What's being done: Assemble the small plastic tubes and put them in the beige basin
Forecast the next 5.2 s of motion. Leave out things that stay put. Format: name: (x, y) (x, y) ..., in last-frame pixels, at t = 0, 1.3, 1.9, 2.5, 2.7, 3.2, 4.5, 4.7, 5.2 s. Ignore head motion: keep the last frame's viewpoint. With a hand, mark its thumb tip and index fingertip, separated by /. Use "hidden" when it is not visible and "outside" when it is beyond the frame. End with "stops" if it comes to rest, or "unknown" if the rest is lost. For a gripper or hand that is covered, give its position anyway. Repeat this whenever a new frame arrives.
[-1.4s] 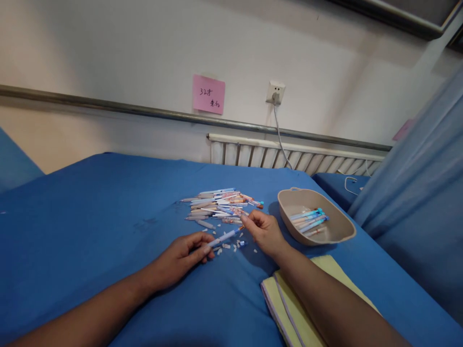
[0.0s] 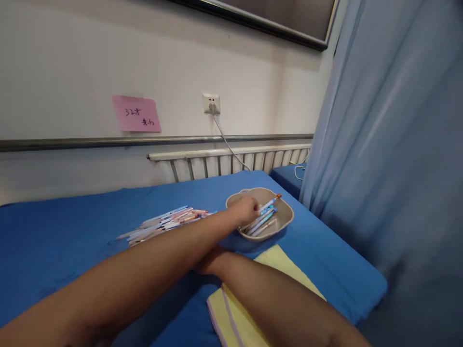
pale blue pen with red cap: (267, 204) (253, 217) hidden hidden hidden hidden hidden hidden hidden
thin white refill tube: hidden hidden hidden hidden hidden hidden (175, 253) (175, 253) (170, 266)
pink patterned plastic tube: hidden hidden (176, 255) (176, 258) (178, 261) (180, 264) stops
left hand: (260, 214)/(258, 216) (190, 232)/(195, 230) (113, 268)/(118, 264) (138, 278)/(151, 266) (139, 280)/(149, 273) (139, 283)/(144, 278) (136, 264)/(136, 265) (134, 263)/(134, 264) (147, 268)/(145, 272)

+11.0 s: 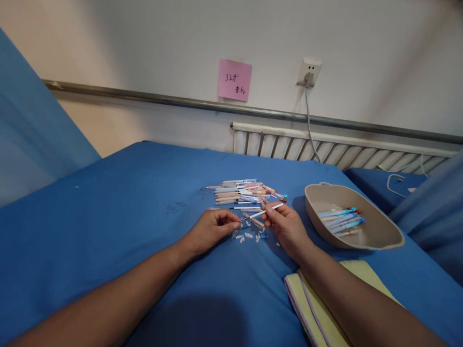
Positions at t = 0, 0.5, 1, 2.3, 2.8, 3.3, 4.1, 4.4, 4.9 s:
thin white refill tube: (265, 211) (261, 217) (252, 231) (258, 212) (257, 214) (256, 215) (256, 216) (256, 219) (254, 222)
translucent grey pen barrel: (238, 226) (237, 226) (238, 228) (229, 209) (229, 212) (227, 211) (229, 210) (231, 217) (232, 218)
left hand: (243, 226)/(241, 226) (243, 228)/(243, 228) (244, 228)/(241, 225) (230, 211)/(234, 205) (232, 213)/(230, 212) (232, 212)/(228, 213) (235, 216)/(227, 215) (233, 219)/(236, 219) (234, 219)/(237, 218)
right hand: (268, 208)/(265, 210) (260, 217)/(259, 218) (249, 234)/(244, 226) (261, 216)/(255, 207) (259, 218)/(253, 210) (259, 219)/(253, 210) (257, 220)/(251, 212) (258, 222)/(250, 214) (257, 226)/(247, 219)

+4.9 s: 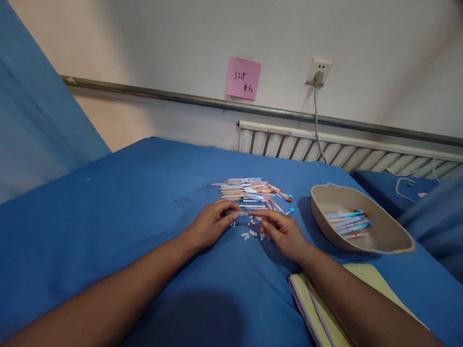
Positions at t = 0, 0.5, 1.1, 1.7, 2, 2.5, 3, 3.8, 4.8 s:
thin white refill tube: (259, 219) (257, 223) (256, 227) (255, 236) (260, 239) (259, 221) (241, 204) (240, 202) (251, 208)
translucent grey pen barrel: (238, 214) (240, 217) (242, 223) (245, 232) (246, 234) (250, 228) (238, 216) (236, 214) (239, 212)
pink patterned plastic tube: (257, 218) (257, 218) (257, 218) (257, 218) (257, 218) (257, 218) (257, 218) (261, 216) (277, 202)
left hand: (239, 215)/(243, 214) (238, 218)/(243, 216) (242, 223)/(246, 221) (258, 242)/(259, 235) (258, 241)/(260, 239) (254, 232)/(253, 233) (242, 211)/(245, 213) (242, 209)/(242, 211) (245, 215)/(244, 215)
right hand: (262, 223)/(253, 215) (262, 226)/(250, 219) (261, 229)/(251, 224) (261, 224)/(250, 229) (275, 211)/(254, 220) (301, 191)/(281, 197) (266, 218)/(263, 214) (267, 221)/(264, 219) (287, 194)/(283, 206)

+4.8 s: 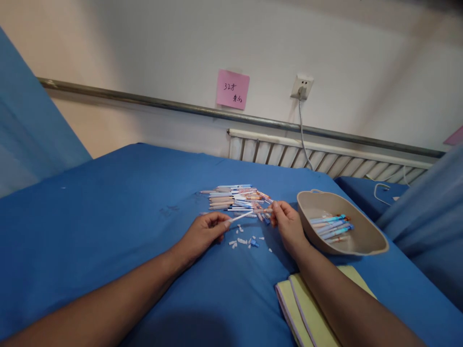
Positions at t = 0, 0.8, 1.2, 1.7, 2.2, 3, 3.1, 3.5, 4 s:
thin white refill tube: (239, 217) (233, 229) (236, 229) (237, 228) hidden hidden hidden hidden hidden
translucent grey pen barrel: (228, 222) (224, 230) (226, 229) (224, 226) (230, 230) (228, 227) stops
pink patterned plastic tube: (265, 210) (253, 228) (253, 229) (253, 230) (252, 231) (254, 229) (254, 229) (255, 229) (258, 224)
left hand: (233, 224)/(233, 224) (236, 233)/(238, 233) (237, 235)/(238, 230) (236, 230)/(234, 221) (235, 228)/(234, 230) (236, 233)/(233, 224) (236, 231)/(234, 222) (238, 234)/(237, 223) (234, 227)/(231, 224)
right hand: (274, 203)/(272, 213) (249, 234)/(248, 231) (247, 232)/(248, 235) (248, 231)/(247, 234) (247, 233)/(247, 234) (249, 230)/(247, 231) (249, 230)/(247, 231) (249, 231)/(248, 231) (250, 224)/(252, 215)

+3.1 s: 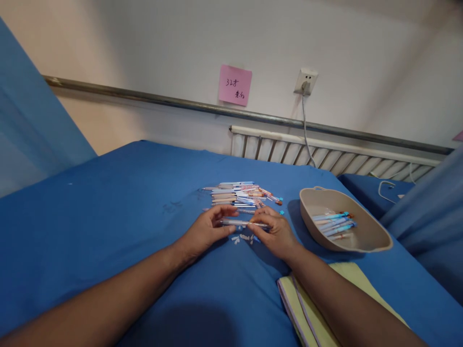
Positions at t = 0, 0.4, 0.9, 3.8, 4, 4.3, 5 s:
translucent grey pen barrel: hidden hidden hidden (215, 222) (216, 219) (217, 209) (215, 206)
left hand: (237, 227)/(236, 218) (240, 230)/(239, 218) (236, 222)/(233, 219) (214, 224)/(220, 220) (218, 220)/(223, 219) (216, 208)/(222, 210) (215, 203)/(219, 204)
right hand: (251, 226)/(249, 227) (250, 226)/(250, 227) (252, 220)/(254, 211) unknown

